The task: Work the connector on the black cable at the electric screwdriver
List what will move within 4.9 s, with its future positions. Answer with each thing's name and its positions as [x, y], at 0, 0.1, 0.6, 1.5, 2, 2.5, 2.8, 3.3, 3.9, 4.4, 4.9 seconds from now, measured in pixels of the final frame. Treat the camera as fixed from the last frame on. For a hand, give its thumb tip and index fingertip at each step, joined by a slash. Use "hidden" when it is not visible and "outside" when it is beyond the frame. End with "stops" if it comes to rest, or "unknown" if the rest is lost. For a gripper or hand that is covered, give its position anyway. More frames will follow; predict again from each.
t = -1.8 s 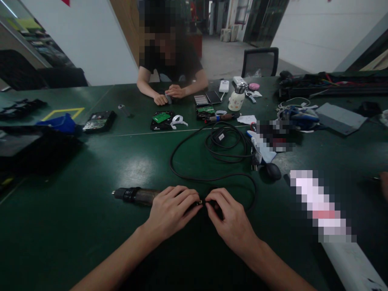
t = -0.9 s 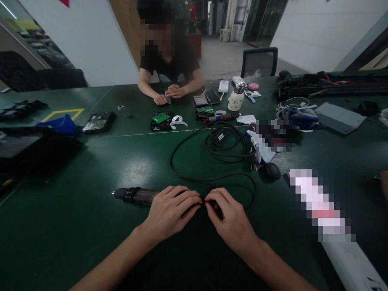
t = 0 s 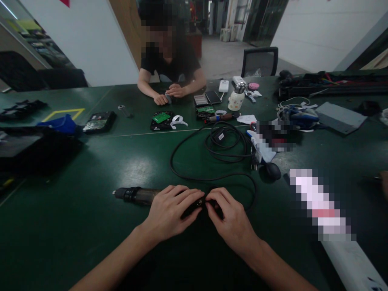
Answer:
black electric screwdriver: [151, 196] [150, 196] [151, 197] [131, 201] [30, 218] [84, 213] [112, 210] [146, 204] [140, 201] [139, 202] [138, 246]
black cable with connector: [212, 179] [211, 179] [212, 180] [199, 181] [152, 169] [169, 170] [180, 171] [203, 179] [208, 185] [208, 190] [210, 209]
left hand: [197, 205]/[203, 196] [198, 204]/[202, 198] [199, 203]/[198, 199] [176, 205]/[183, 201] [92, 203]/[104, 195] unknown
right hand: [210, 204]/[205, 203] [210, 204]/[205, 203] [210, 203]/[204, 203] [211, 207]/[211, 212] [208, 209]/[212, 220] [205, 208]/[207, 218] [193, 231]/[193, 223] [210, 205]/[204, 203] [204, 209]/[198, 203] [203, 214]/[198, 210] [213, 244]/[207, 241]

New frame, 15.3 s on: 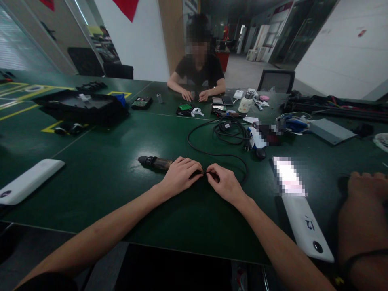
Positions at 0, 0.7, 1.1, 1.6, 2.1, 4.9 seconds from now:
left hand: [201, 174]/[202, 171] [202, 174]/[202, 170] [201, 174]/[202, 170] [201, 175]/[203, 170] [201, 174]/[203, 171] [202, 205]/[211, 200]

